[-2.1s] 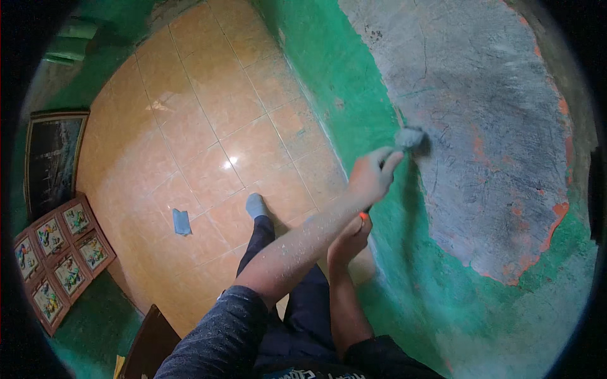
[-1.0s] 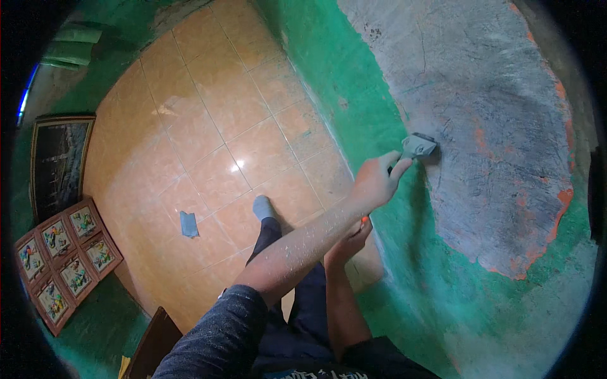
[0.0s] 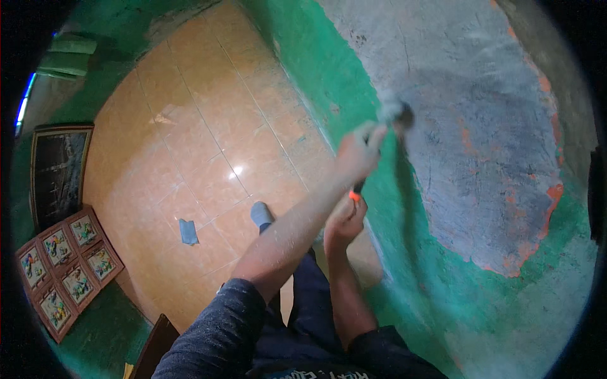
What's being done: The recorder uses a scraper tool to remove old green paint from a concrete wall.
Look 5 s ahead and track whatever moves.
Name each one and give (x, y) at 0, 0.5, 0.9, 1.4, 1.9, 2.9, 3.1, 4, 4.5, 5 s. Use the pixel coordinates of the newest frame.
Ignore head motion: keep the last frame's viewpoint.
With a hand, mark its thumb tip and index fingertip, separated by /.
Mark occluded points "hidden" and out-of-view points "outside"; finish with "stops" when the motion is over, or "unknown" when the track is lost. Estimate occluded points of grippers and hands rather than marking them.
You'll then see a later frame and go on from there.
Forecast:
paint scraper with orange and black handle: (366, 169) (369, 180) (376, 165) (370, 158) (368, 155) (357, 143) (356, 131) (352, 134) (350, 127) (341, 115)
left hand: (389, 134)/(383, 141) (393, 133)/(389, 146) (384, 128)/(386, 146) (379, 121)/(382, 137) (373, 117)/(374, 134) (362, 99)/(364, 118) (357, 88)/(360, 108) (357, 88)/(356, 107) (354, 80)/(358, 100) (345, 66)/(347, 83)
right hand: (352, 203)/(355, 198) (359, 207)/(352, 209) (370, 203)/(356, 208) (359, 196)/(346, 205) (355, 191)/(343, 202) (345, 177)/(333, 187) (345, 172)/(333, 183) (342, 174)/(330, 185) (344, 171)/(332, 182) (335, 156)/(324, 167)

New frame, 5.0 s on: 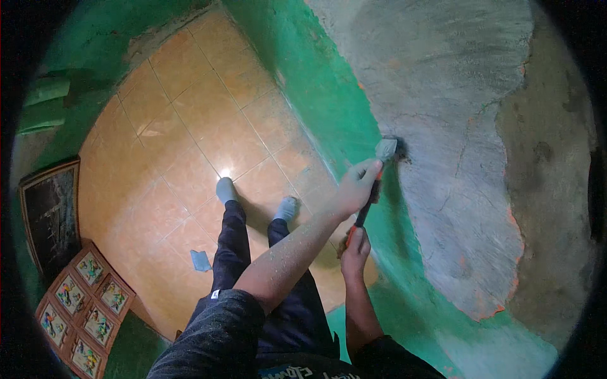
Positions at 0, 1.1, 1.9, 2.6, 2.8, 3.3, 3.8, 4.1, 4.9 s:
paint scraper with orange and black handle: (368, 203) (358, 181) (352, 174) (352, 176) (348, 169) (347, 175) (343, 164) stops
left hand: (380, 166)/(379, 183) (371, 143)/(371, 161) (363, 134)/(366, 152) (364, 132)/(362, 152) (363, 125)/(361, 145) (365, 132)/(362, 151) (359, 121)/(355, 142) (356, 120)/(356, 140) (356, 114)/(356, 134)
right hand: (358, 231)/(348, 236) (350, 215)/(339, 223) (340, 206)/(328, 214) (341, 208)/(326, 214) (338, 201)/(322, 207) (336, 206)/(320, 210) (333, 198)/(318, 205) (334, 197)/(319, 204) (336, 193)/(321, 201)

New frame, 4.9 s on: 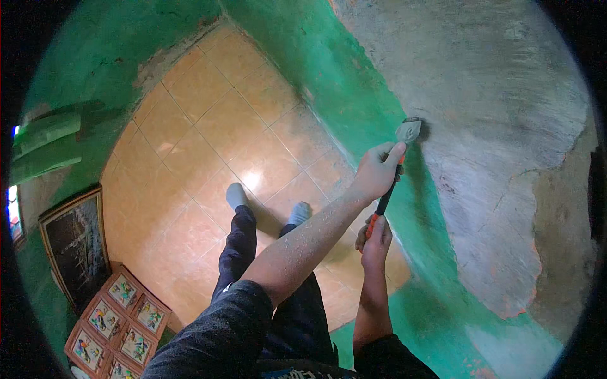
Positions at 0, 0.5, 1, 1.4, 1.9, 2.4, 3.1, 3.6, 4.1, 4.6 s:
paint scraper with orange and black handle: (390, 189) (393, 185) (393, 181) (392, 175) (393, 177) (390, 175) (393, 179) (393, 180) (384, 163) (387, 166)
left hand: (402, 145)/(401, 163) (402, 137)/(402, 155) (403, 135)/(402, 154) (402, 131)/(401, 148) (404, 131)/(402, 150) (400, 130)/(400, 149) (401, 131)/(400, 152) (402, 138)/(401, 152) (389, 114)/(394, 130) (394, 123)/(396, 136)
right hand: (382, 217)/(368, 224) (385, 212)/(370, 219) (387, 210)/(372, 218) (387, 206)/(373, 214) (387, 208)/(372, 216) (385, 207)/(371, 215) (387, 207)/(372, 215) (387, 209)/(373, 217) (380, 194)/(366, 203) (382, 198)/(367, 206)

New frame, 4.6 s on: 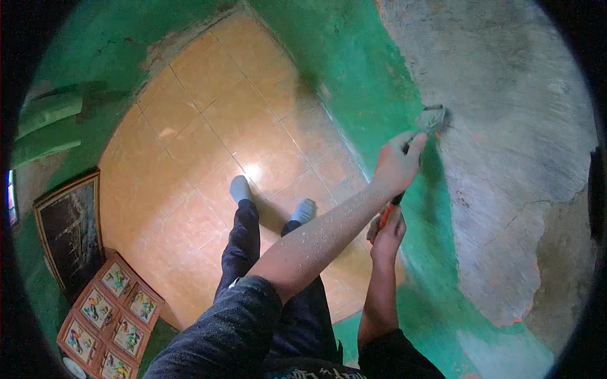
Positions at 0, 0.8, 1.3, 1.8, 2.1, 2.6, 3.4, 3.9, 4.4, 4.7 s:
paint scraper with orange and black handle: (408, 176) (406, 170) (402, 162) (399, 162) (403, 160) (350, 166) (179, 186) (184, 113) outside hidden
left hand: (421, 136)/(420, 148) (420, 133)/(417, 143) (414, 123)/(413, 136) (414, 116)/(411, 128) (412, 115)/(408, 128) (350, 125)/(355, 136) (155, 160)/(173, 155) (142, 82)/(171, 85) unknown
right hand: (399, 206)/(382, 213) (398, 200)/(381, 208) (396, 194)/(380, 202) (395, 188)/(379, 196) (395, 186)/(378, 195) (349, 198)/(341, 208) (212, 247)/(229, 227) (243, 194)/(264, 167) (146, 12)/outside unknown

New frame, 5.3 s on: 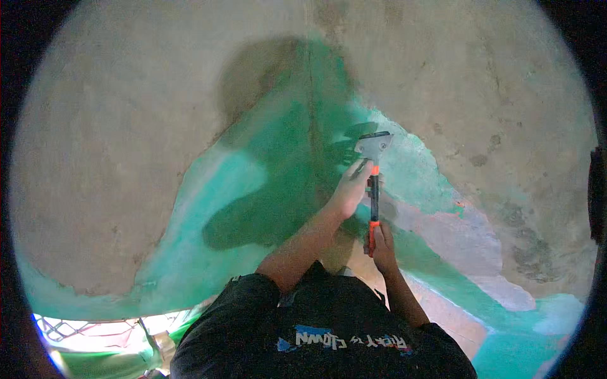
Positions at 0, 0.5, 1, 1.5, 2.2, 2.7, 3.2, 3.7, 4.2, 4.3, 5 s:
paint scraper with orange and black handle: (375, 193) (374, 181) (367, 177) (370, 174) (368, 184) (369, 183) (366, 184) (368, 184) (370, 175) (371, 158) (392, 145)
left hand: (369, 164)/(374, 168) (374, 146)/(380, 155) (373, 143)/(376, 156) (376, 141)/(377, 153) (374, 150)/(376, 161) (375, 150)/(377, 160) (369, 152)/(371, 163) (369, 148)/(373, 158) (369, 138)/(373, 145) (374, 126)/(377, 132) (404, 116)/(417, 97)
right hand: (377, 226)/(371, 226) (365, 212)/(360, 213) (358, 211)/(354, 213) (356, 210)/(353, 211) (354, 216)/(352, 217) (355, 215)/(354, 217) (354, 215)/(352, 215) (355, 222)/(360, 215) (359, 222)/(367, 212) (350, 219)/(372, 200) (361, 214)/(389, 201)

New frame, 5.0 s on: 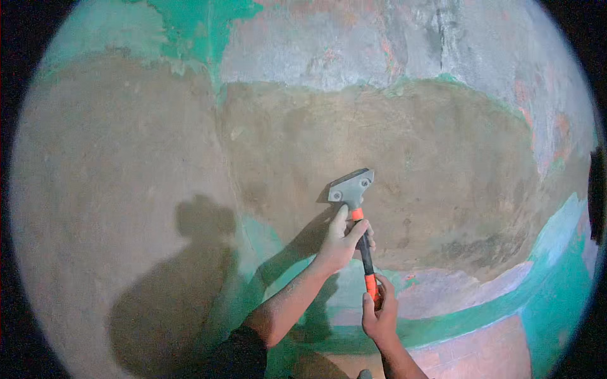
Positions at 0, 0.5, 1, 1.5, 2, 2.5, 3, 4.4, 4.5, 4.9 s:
paint scraper with orange and black handle: (363, 242) (393, 163) (422, 133) (445, 82) (441, 54) (448, 63) (441, 47) (476, 111) (493, 127) (548, 170)
left hand: (365, 220)/(363, 206) (397, 140)/(393, 138) (417, 98)/(413, 103) (426, 43)/(423, 57) (425, 23)/(427, 31) (430, 25)/(431, 30) (428, 17)/(426, 21) (457, 66)/(455, 68) (479, 85)/(474, 84) (543, 142)/(533, 134)
right hand: (368, 295)/(378, 275) (400, 233)/(411, 205) (442, 185)/(445, 155) (475, 106)/(456, 93) (465, 73)/(448, 64) (466, 76)/(452, 68) (459, 66)/(448, 60) (495, 158)/(486, 132) (512, 189)/(504, 155) (557, 229)/(552, 199)

